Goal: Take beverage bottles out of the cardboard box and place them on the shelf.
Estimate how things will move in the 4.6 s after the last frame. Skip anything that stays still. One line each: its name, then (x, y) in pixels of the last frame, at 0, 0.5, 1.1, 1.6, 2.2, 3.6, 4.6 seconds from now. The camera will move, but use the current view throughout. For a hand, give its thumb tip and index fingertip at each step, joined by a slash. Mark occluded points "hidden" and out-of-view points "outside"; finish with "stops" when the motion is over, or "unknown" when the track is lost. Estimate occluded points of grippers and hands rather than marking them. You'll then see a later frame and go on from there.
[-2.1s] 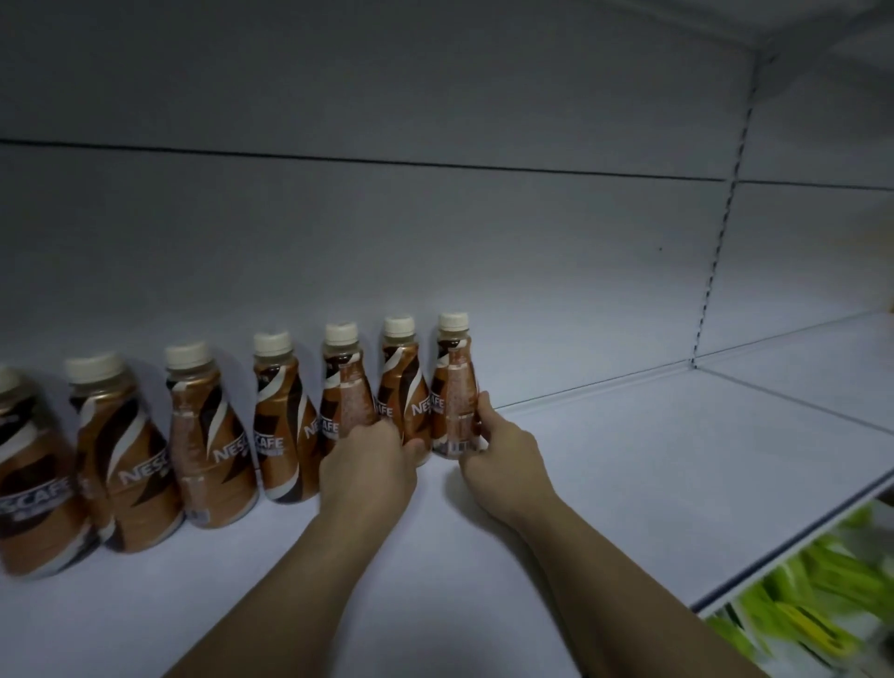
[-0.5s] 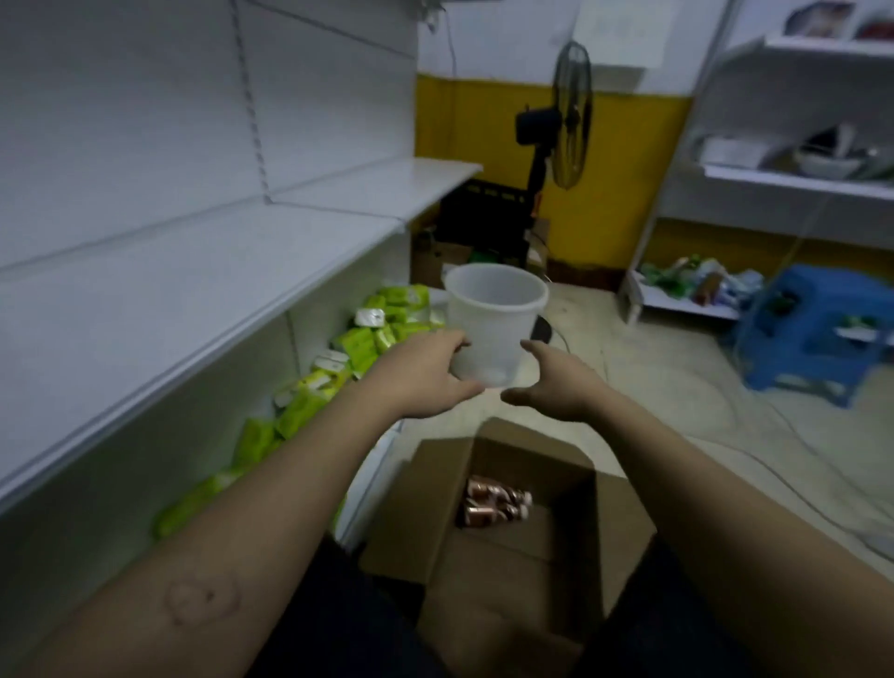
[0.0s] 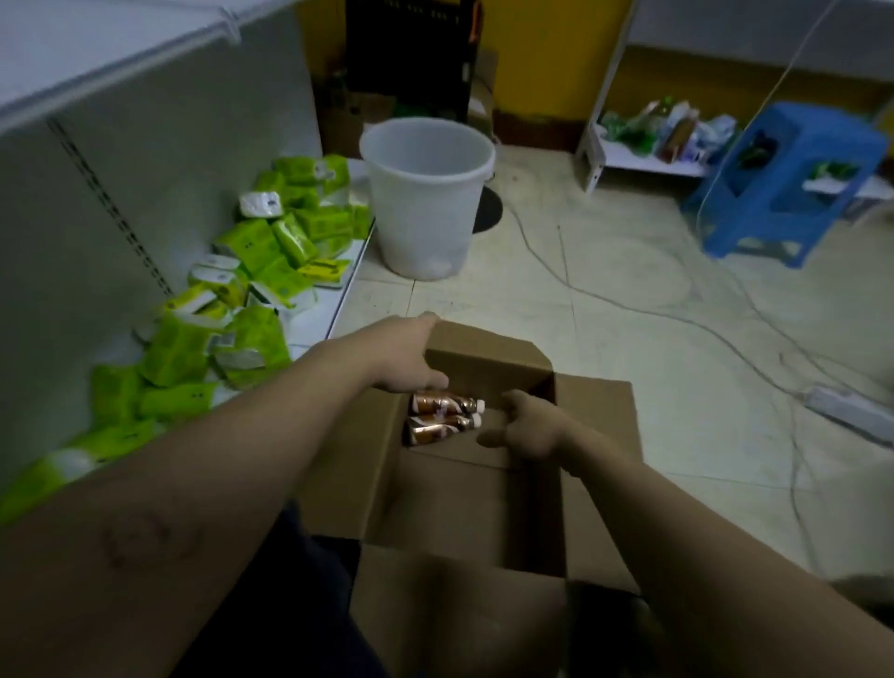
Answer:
brown Nescafe bottle: (444, 405) (444, 405) (457, 401) (457, 429) (456, 441) (503, 191) hidden
brown Nescafe bottle: (440, 428) (440, 428) (440, 428) (461, 464) (475, 465) (561, 227) outside
left hand: (449, 378)/(437, 311) (453, 421)/(451, 404) (447, 426)/(436, 390) (447, 453)/(438, 425) (452, 463)/(437, 444) (507, 256)/(485, 192) unknown
right hand: (475, 437)/(494, 402) (452, 436)/(454, 433) (444, 465)/(447, 467) (434, 463)/(446, 473) (458, 470)/(471, 475) (529, 272)/(563, 213) outside

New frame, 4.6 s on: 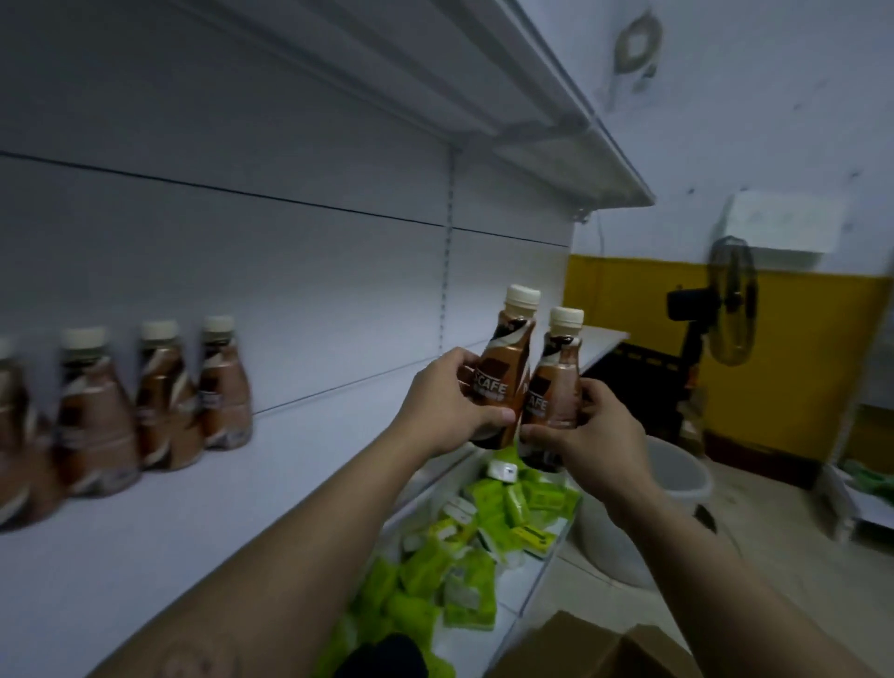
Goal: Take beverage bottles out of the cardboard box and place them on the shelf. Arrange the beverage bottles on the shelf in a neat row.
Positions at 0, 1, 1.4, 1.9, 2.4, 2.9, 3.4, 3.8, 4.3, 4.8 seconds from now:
brown Nescafe bottle: (503, 368) (278, 373) (269, 365) (268, 366) (265, 365) (268, 373) stops
brown Nescafe bottle: (553, 389) (326, 369) (320, 371) (309, 364) (306, 364) (308, 355) (307, 363) stops
left hand: (516, 416)/(489, 366) (302, 417)/(253, 389) (276, 410)/(275, 416) (294, 408)/(290, 402) (302, 410)/(295, 403) (216, 448)/(201, 432) outside outside outside outside
right hand: (516, 430)/(555, 388) (306, 411)/(321, 373) (315, 415)/(321, 381) (294, 411)/(324, 355) (300, 398)/(328, 355) (275, 389)/(299, 349) outside outside outside outside

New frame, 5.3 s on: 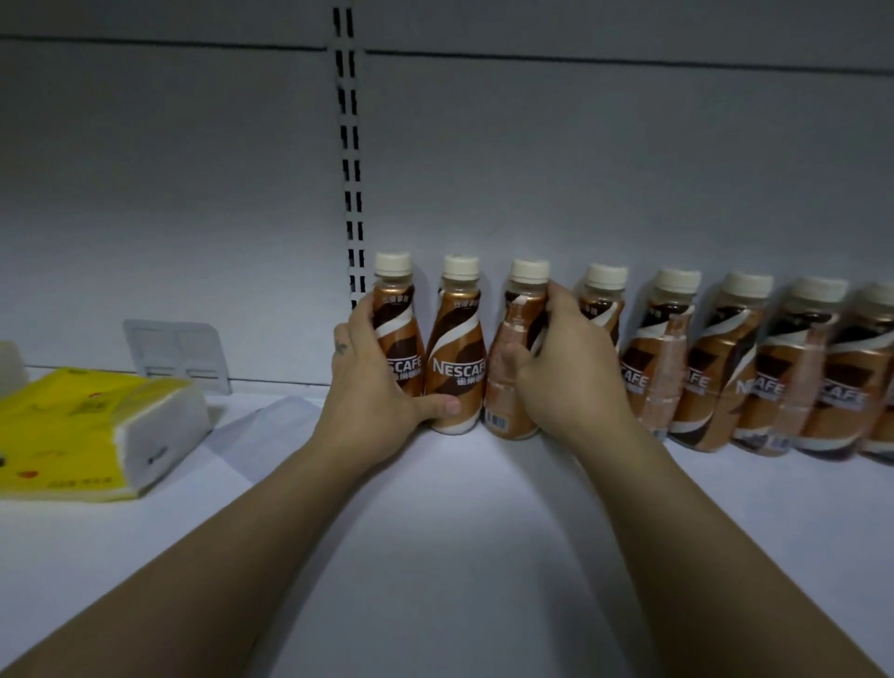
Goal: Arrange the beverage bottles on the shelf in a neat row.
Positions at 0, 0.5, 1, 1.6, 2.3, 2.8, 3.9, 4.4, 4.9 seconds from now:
brown Nescafe bottle: (602, 308) (602, 308) (602, 308) (602, 308) (592, 358) (582, 358) (579, 362) (578, 371) (578, 371)
left hand: (461, 402)/(386, 289) (459, 402)/(383, 290) (458, 397)/(381, 289) (463, 390)/(371, 283) (640, 281)/(642, 237) (630, 293)/(622, 265) (634, 312)/(605, 266) (675, 281)/(651, 222) (716, 311)/(714, 242)
right hand: (512, 337)/(526, 289) (489, 341)/(529, 295) (495, 348)/(537, 301) (600, 266)/(610, 244) (652, 309)/(700, 263) (633, 319)/(668, 296) (634, 332)/(658, 287) (699, 308)/(728, 244) (847, 231)/(845, 195)

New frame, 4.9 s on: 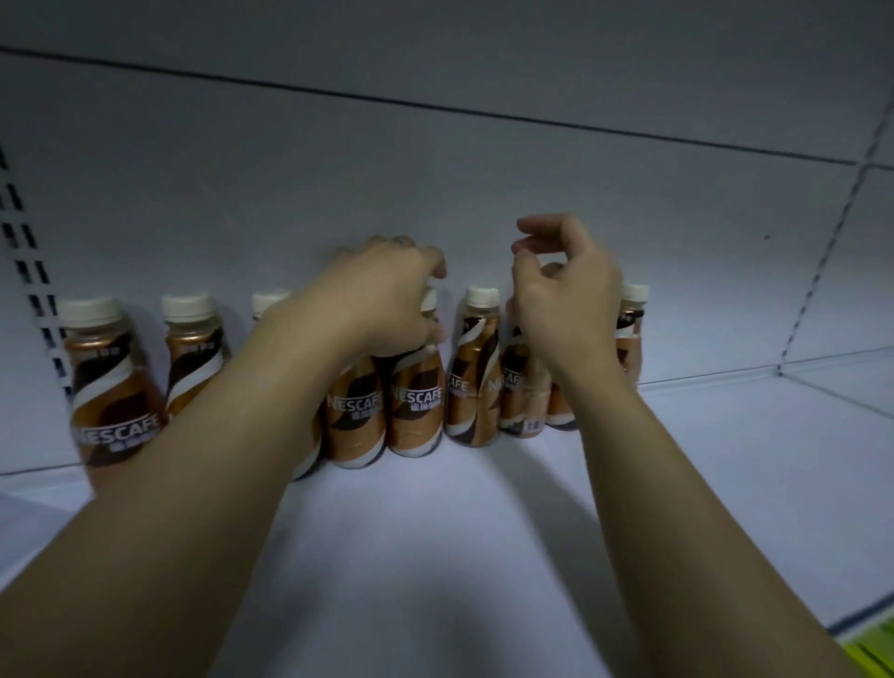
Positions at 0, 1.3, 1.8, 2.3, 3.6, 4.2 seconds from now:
left hand: (451, 324)/(447, 260) (504, 304)/(486, 285) (507, 323)/(479, 285) (504, 323)/(473, 289) (447, 343)/(452, 300) (529, 292)/(520, 221)
right hand: (527, 250)/(523, 220) (514, 342)/(533, 301) (507, 339)/(530, 295) (514, 340)/(530, 299) (515, 335)/(525, 306) (602, 278)/(615, 257)

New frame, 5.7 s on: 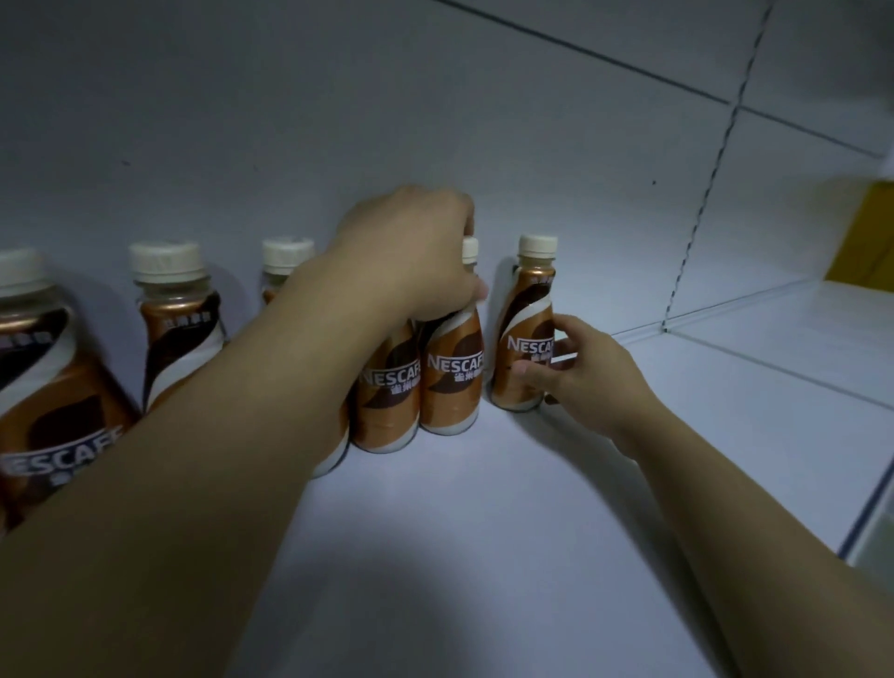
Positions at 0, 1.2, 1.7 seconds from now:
brown Nescafe bottle: (527, 327) (498, 323) (501, 322)
left hand: (491, 287)/(473, 236) (460, 278)/(441, 225) (471, 308)/(460, 209)
right hand: (508, 364)/(525, 323) (437, 395)/(496, 325) (439, 401)/(499, 329)

